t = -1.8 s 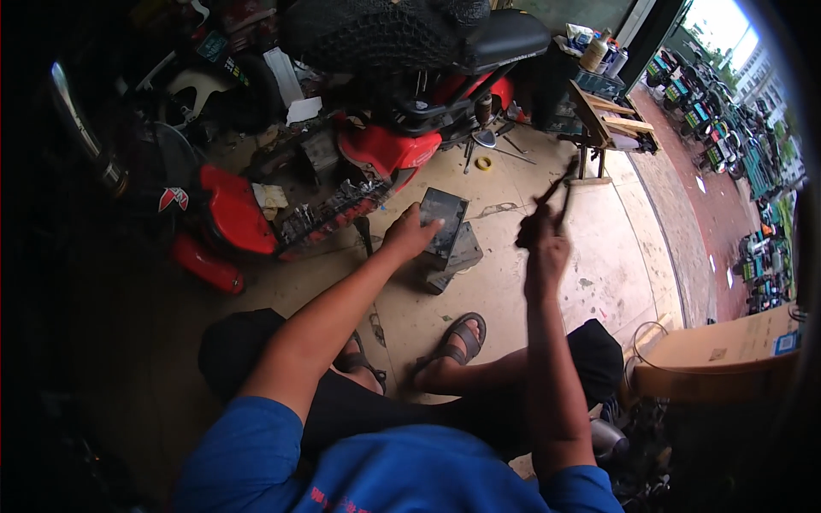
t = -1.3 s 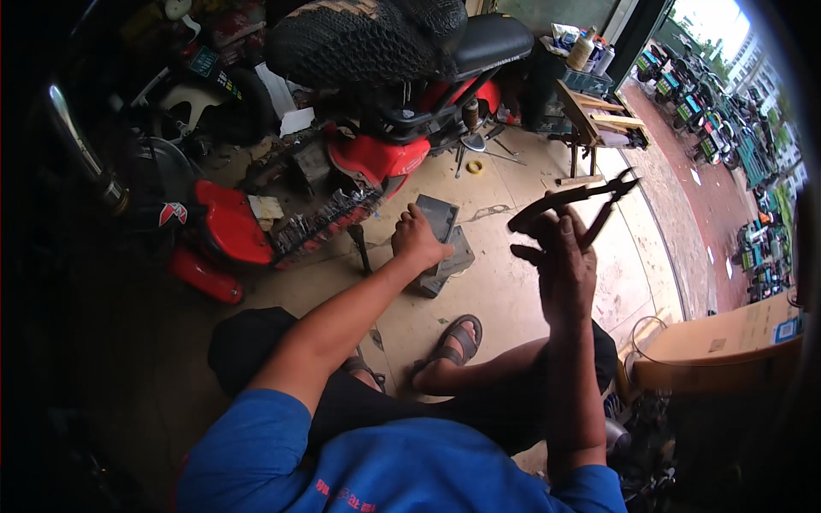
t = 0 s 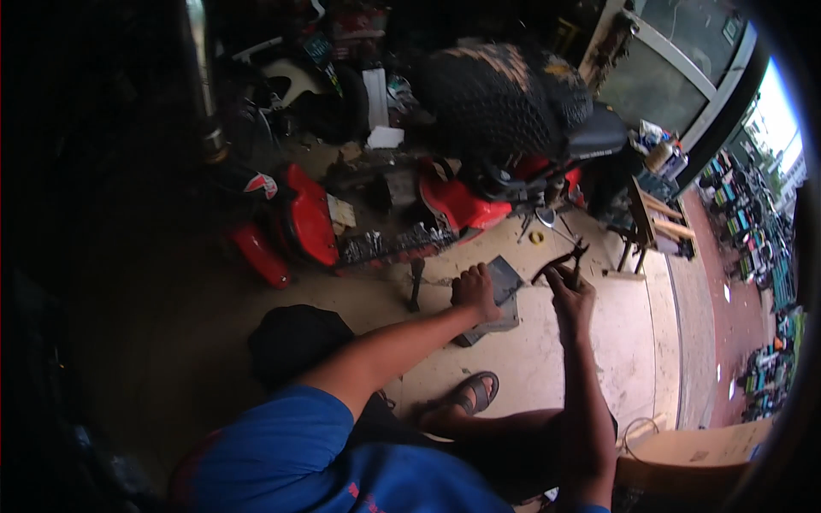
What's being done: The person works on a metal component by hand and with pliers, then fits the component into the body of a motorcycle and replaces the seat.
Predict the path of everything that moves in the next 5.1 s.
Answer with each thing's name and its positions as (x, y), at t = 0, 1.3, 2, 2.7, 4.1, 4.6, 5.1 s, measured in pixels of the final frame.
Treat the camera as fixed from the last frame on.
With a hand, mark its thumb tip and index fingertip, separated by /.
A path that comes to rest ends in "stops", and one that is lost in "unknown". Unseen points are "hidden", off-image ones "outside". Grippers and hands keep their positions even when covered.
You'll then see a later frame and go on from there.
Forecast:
pliers: (568, 260) (565, 280) (567, 286) (571, 289) (606, 293) (588, 301) (574, 297)
dark gray battery block: (498, 281) (424, 349) stops
dusty gray battery block: (399, 190) (399, 190) (394, 192) (396, 210) (514, 307) (508, 303) (497, 308)
left hand: (494, 309)/(479, 271) (431, 335)/(426, 320) (407, 214)/(397, 174) (392, 235)/(396, 192) (507, 329)/(498, 290) (506, 327)/(491, 278) (480, 351)/(450, 300)
right hand: (549, 271)/(548, 271) (568, 280)/(553, 281) (569, 285)/(558, 288) (574, 288)/(563, 294) (596, 294)/(589, 305) (581, 303)/(576, 313) (565, 300)/(561, 309)

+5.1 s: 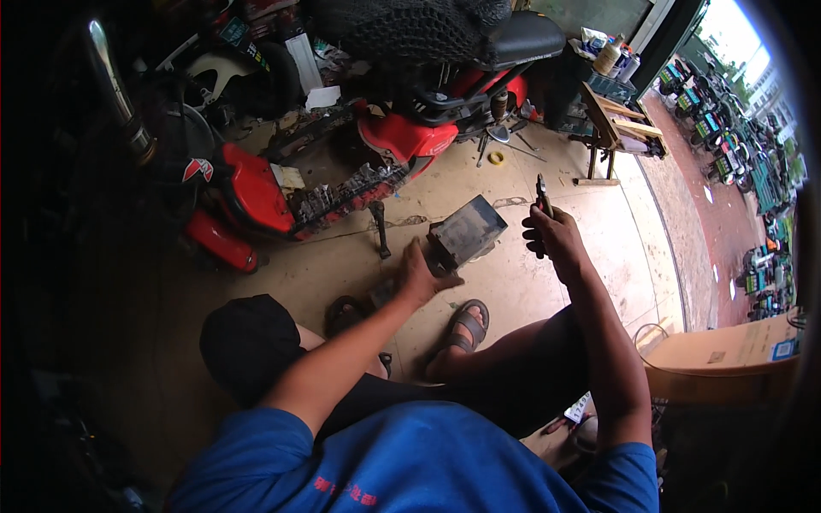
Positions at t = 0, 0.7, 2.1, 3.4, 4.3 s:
pliers: (543, 203) (497, 213) (447, 187) (483, 281) (438, 258)
left hand: (461, 280)/(418, 235) (451, 264)/(440, 243) (433, 243)/(429, 245) (421, 229)/(453, 224) (416, 229)/(458, 224)
right hand: (534, 207)/(533, 218) (496, 231)/(500, 228) (450, 197)/(458, 187) (463, 288)/(463, 285) (423, 276)/(419, 285)

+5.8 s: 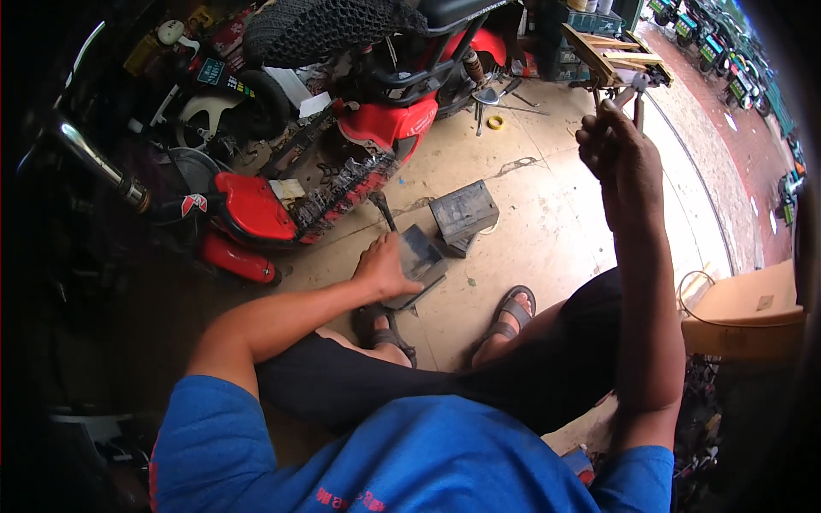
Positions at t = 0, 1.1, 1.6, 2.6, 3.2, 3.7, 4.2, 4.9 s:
pliers: (631, 103) (607, 394) (607, 394) (607, 394) (607, 394) (607, 394) hidden hidden
dark gray battery block: (463, 210) (463, 210) (463, 210) (473, 215) (588, 293) (591, 304) stops
dark gray battery block: (459, 242) (459, 242) (459, 242) (459, 242) (459, 242) (459, 242) (459, 242) (464, 220)
dusty gray battery block: (416, 263) (409, 284) (407, 284) (420, 271) (418, 271) (539, 238) (617, 316) (618, 301)
left hand: (420, 286)/(395, 239) (423, 262)/(406, 215) (430, 246)/(410, 202) (442, 297)/(406, 245) (427, 298)/(402, 250) (537, 253)/(524, 204) (508, 265)/(504, 224) (479, 238)/(446, 206)
right hand: (610, 104)/(596, 114) (544, 349)/(541, 358) (583, 373)/(593, 381) (486, 226)/(486, 192) (582, 295)/(612, 282) (533, 246)/(538, 254) (631, 309)/(617, 323) (633, 304)/(622, 324)

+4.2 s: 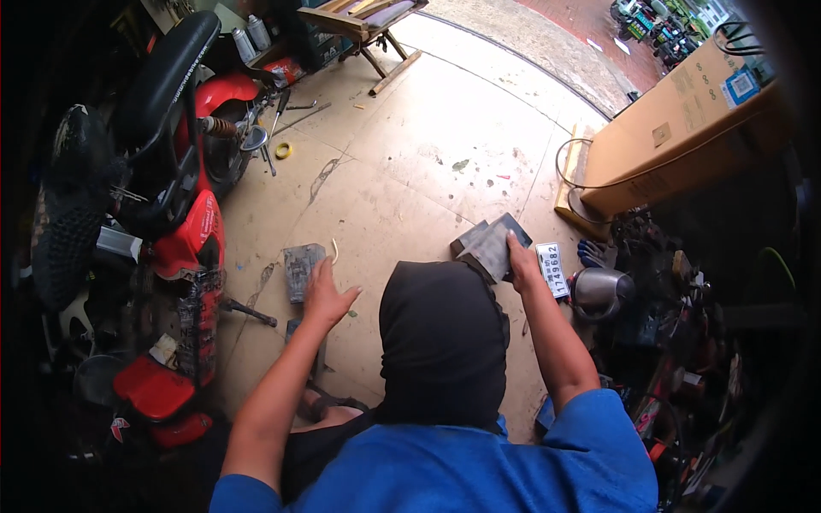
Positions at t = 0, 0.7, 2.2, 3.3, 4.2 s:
dark gray battery block: (304, 271) (300, 269) (281, 360) stops
thin white strip: (335, 250) (335, 250) (339, 274) hidden hidden
crinkled clear plastic film: (196, 321) (196, 321) (196, 321) hidden (206, 297)
left hand: (358, 288)/(329, 256) (325, 274)/(280, 267) (242, 372)/(220, 346) (230, 329)/(221, 300) (199, 302)/(190, 297)
right hand: (507, 232)/(505, 249) (508, 223)/(513, 243) (347, 264)/(351, 266) (323, 193)/(321, 171) (347, 195)/(350, 178)

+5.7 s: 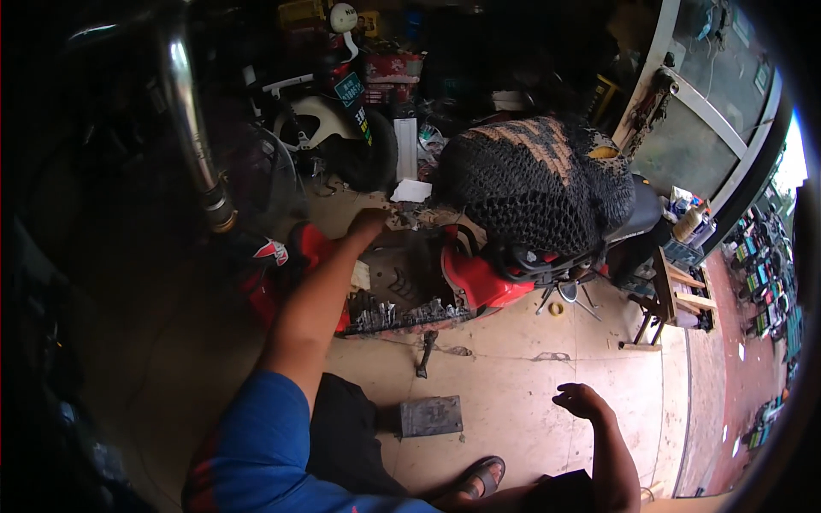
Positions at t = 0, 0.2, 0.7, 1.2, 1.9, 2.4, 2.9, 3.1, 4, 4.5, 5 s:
dark gray battery block: (431, 416) (431, 416) (431, 416) (431, 416) (431, 416) (431, 416) (431, 416) (431, 416) (507, 425) (569, 437) (567, 457)
crinkled clear plastic film: (400, 312) (423, 274) (427, 269) (432, 272) (396, 270) (415, 280) stops
left hand: (411, 228)/(412, 229) (409, 284)/(412, 272) (433, 249)/(421, 244) (452, 225)/(452, 222) (428, 272)/(429, 264) (428, 310)/(436, 305) (429, 358)/(444, 338) (451, 372)/(470, 353) (411, 386)/(437, 357) (412, 387)/(437, 360) (402, 382)/(419, 356)
right hand: (565, 409)/(571, 399) (565, 410)/(572, 400) (570, 421)/(578, 411) (569, 421)/(576, 411) (556, 414)/(563, 403) (562, 411)/(571, 400) (541, 419)/(551, 393) (476, 436)/(479, 389) (513, 441)/(511, 406) (554, 443)/(583, 436) (550, 469)/(576, 464)

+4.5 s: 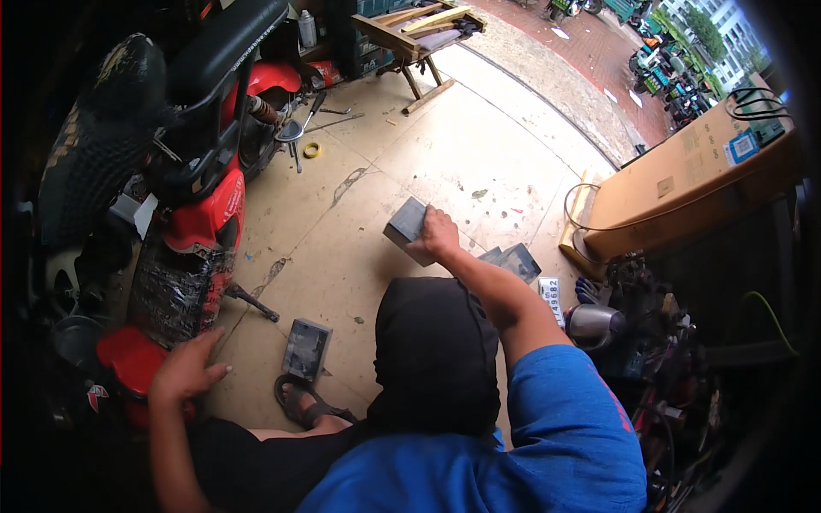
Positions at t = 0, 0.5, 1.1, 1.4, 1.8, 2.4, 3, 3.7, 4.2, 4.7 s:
dark gray battery block: (305, 350) (305, 350) (305, 350) (314, 341) (317, 328) (368, 277) (456, 263) hidden hidden hidden
dark gray battery block: (412, 228) (442, 238) hidden hidden hidden (470, 291) hidden hidden hidden hidden
left hand: (226, 371)/(217, 330) (225, 373)/(215, 339) (254, 383)/(241, 348) (321, 362)/(284, 337) (330, 345)/(298, 327) (280, 324)/(278, 291) (243, 386)/(239, 353) (238, 385)/(230, 359) (241, 373)/(233, 350) (254, 336)/(247, 314)
right hand: (412, 245)/(430, 212) (446, 259)/(462, 231) (463, 291)/(476, 264) (468, 304)/(483, 273) (413, 304)/(412, 266) (351, 277)/(342, 259) (449, 278)/(488, 240) (422, 198)/(418, 182) (398, 213)/(398, 213) (500, 57)/(505, 40)

